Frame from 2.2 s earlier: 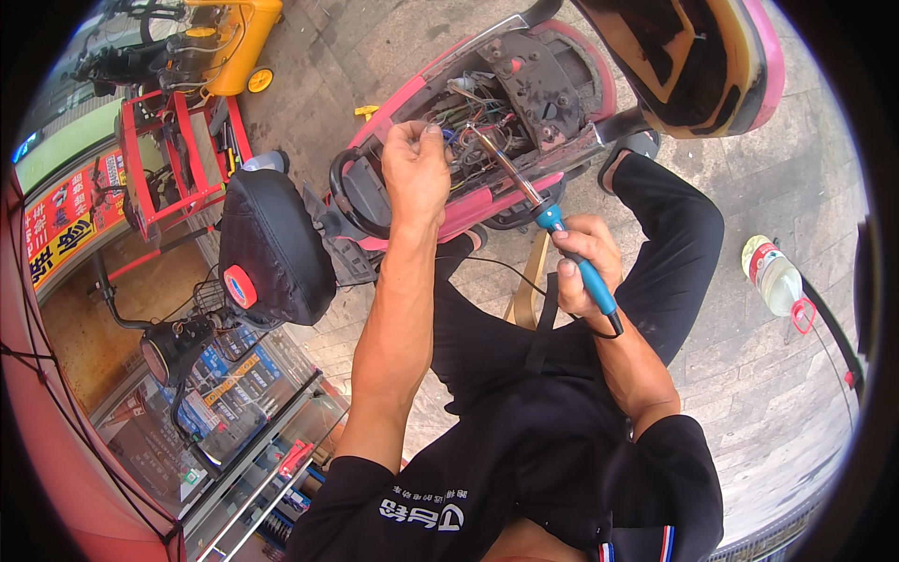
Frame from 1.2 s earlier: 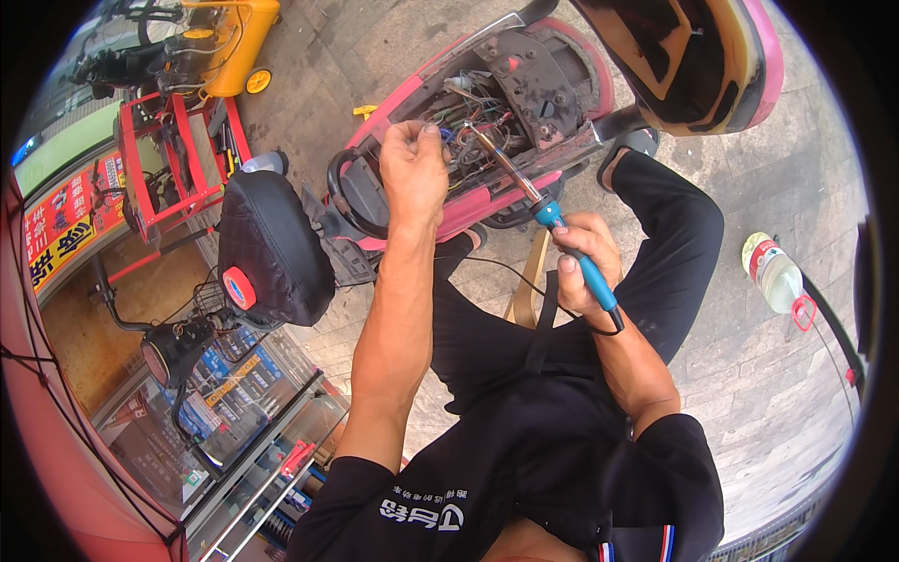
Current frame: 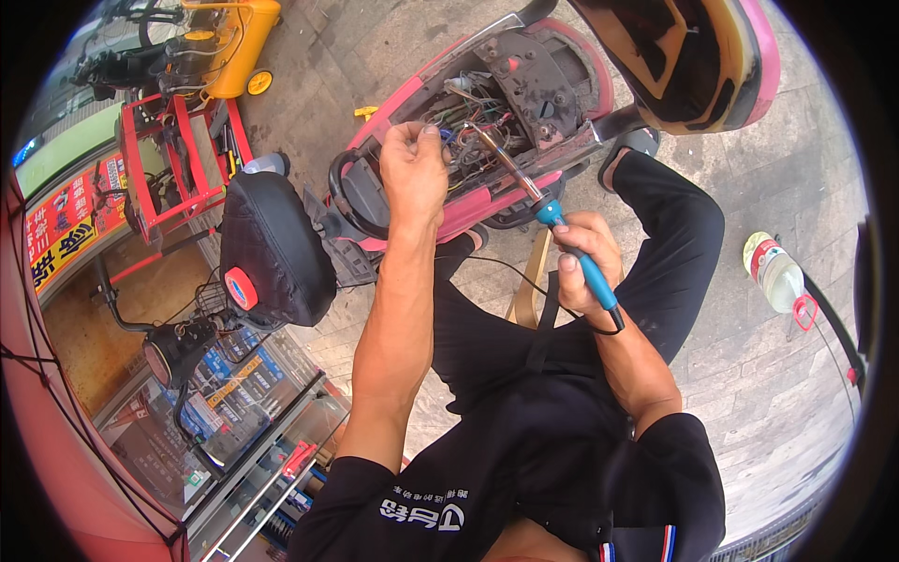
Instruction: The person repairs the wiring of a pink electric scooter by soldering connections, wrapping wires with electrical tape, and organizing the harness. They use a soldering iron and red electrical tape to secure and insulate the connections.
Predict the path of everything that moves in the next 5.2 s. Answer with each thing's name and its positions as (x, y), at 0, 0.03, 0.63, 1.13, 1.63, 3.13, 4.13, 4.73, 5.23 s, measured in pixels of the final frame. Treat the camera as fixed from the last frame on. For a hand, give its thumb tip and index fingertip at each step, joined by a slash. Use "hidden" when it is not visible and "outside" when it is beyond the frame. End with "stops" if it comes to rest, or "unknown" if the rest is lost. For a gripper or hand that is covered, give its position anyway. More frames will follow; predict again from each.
blue-handled soldering iron: (549, 214) (551, 212) (559, 219) (610, 263) (621, 275) (636, 257) (627, 219) (623, 209) (615, 210)
thin solder wire: (442, 126) (443, 126) (434, 126) (402, 130) (461, 124) (472, 132) (475, 127) (488, 158) (483, 162)
left hand: (432, 124)/(428, 127) (432, 124)/(428, 127) (429, 124)/(426, 127) (415, 132)/(403, 136) (451, 128)/(446, 121) (466, 140)/(468, 140) (469, 145)/(473, 143) (495, 166)/(487, 164) (487, 168)/(477, 163)
right hand: (561, 257)/(556, 230) (562, 256)/(557, 229) (572, 269)/(568, 238) (621, 321)/(620, 285) (630, 332)/(632, 297) (646, 316)/(648, 277) (651, 287)/(651, 234) (648, 276)/(647, 224) (645, 271)/(642, 224)

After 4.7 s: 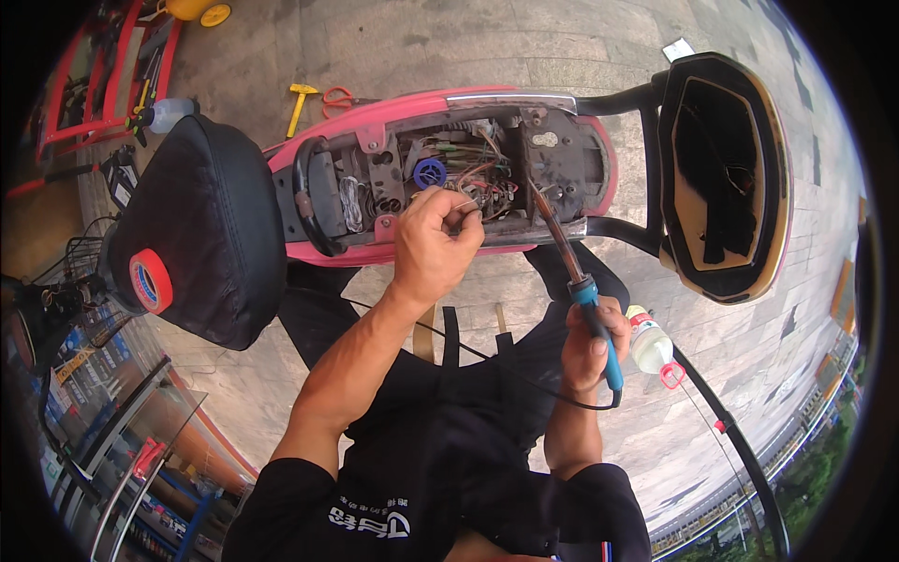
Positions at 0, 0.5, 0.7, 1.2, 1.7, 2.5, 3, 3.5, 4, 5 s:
blue-handled soldering iron: (584, 292) (577, 292) (582, 293) (590, 368) (471, 467) (196, 442) (303, 331) (326, 327) (292, 389) (317, 327)
thin solder wire: (471, 205) (464, 207) (465, 177) hidden hidden hidden hidden hidden hidden hidden
left hand: (473, 215)/(468, 211) (465, 214)/(459, 206) (457, 199)/(450, 186) (394, 255)/(395, 230) (346, 349)/(346, 327) (214, 427)/(206, 412) (315, 339)/(319, 334) (342, 340)/(342, 330) (311, 395)/(307, 390) (320, 340)/(321, 329)
right hand: (596, 351)/(599, 308) (597, 347)/(595, 308) (601, 352)/(602, 307) (585, 404)/(599, 366) (476, 443)/(475, 464) (240, 415)/(201, 427) (232, 318)/(198, 303) (239, 335)/(207, 303) (236, 328)/(205, 295) (216, 340)/(199, 297)

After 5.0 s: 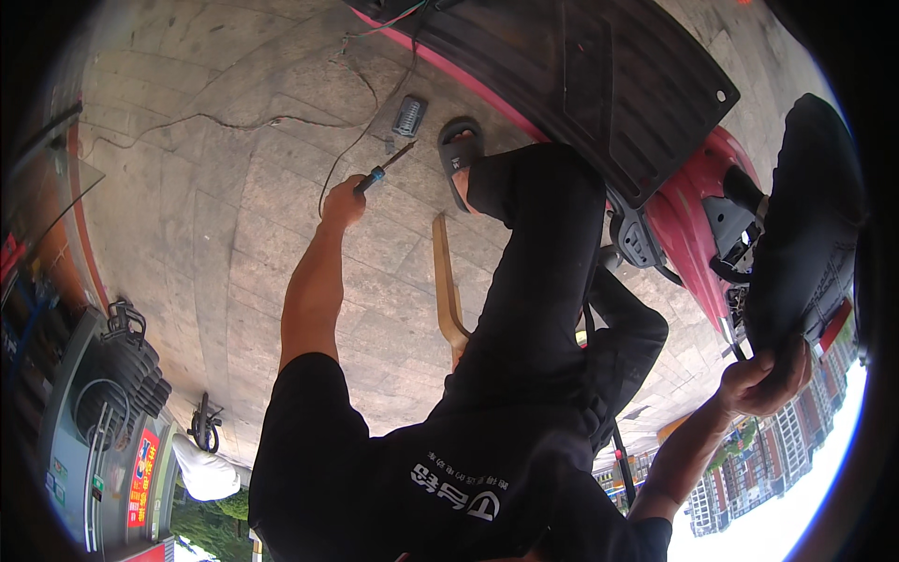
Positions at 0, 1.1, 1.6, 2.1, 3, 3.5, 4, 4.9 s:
blue-handled soldering iron: (375, 176) (430, 126) (438, 118) (447, 108) stops
left hand: (357, 192)/(363, 178) (428, 133)/(434, 121) (455, 86)/(452, 81) outside outside outside outside (301, 174)/(305, 167)
right hand: (776, 358)/(803, 332) (776, 360)/(801, 338) (764, 361)/(792, 337) (752, 340)/(775, 324) unknown

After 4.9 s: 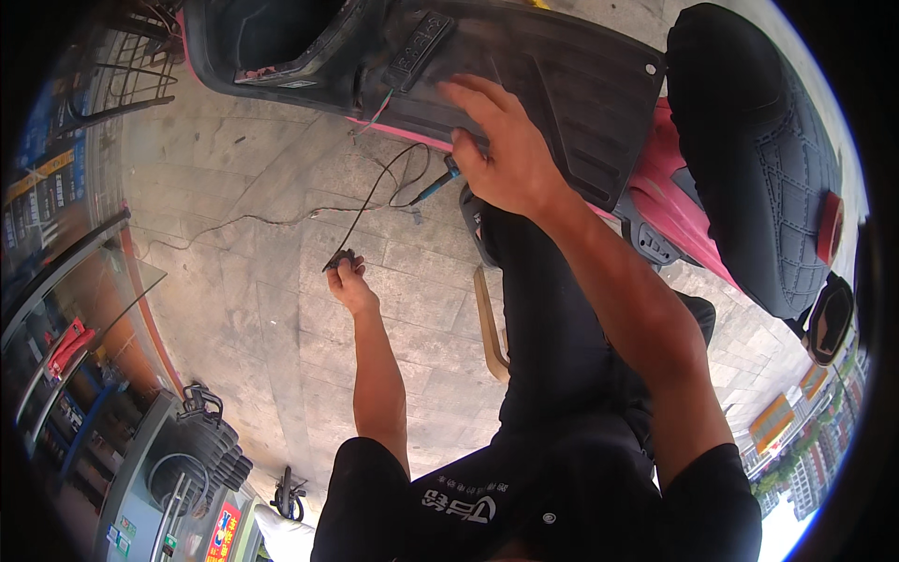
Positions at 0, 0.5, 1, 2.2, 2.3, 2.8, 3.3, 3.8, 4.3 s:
left hand: (342, 257)/(345, 251) (306, 362)/(314, 361) (450, 268)/(432, 238) (646, 532)/(673, 499) (656, 539)/(683, 506) (764, 424)/(788, 361) (529, 286)/(527, 269) (567, 245)/(566, 231) (548, 195)/(543, 184)
right hand: (469, 134)/(451, 89) (634, 353)/(638, 330) outside (675, 369)/(684, 353) (677, 363)/(686, 346) (686, 350)/(694, 337) (720, 320)/(726, 308) (703, 321)/(707, 308) (691, 316)/(692, 302)

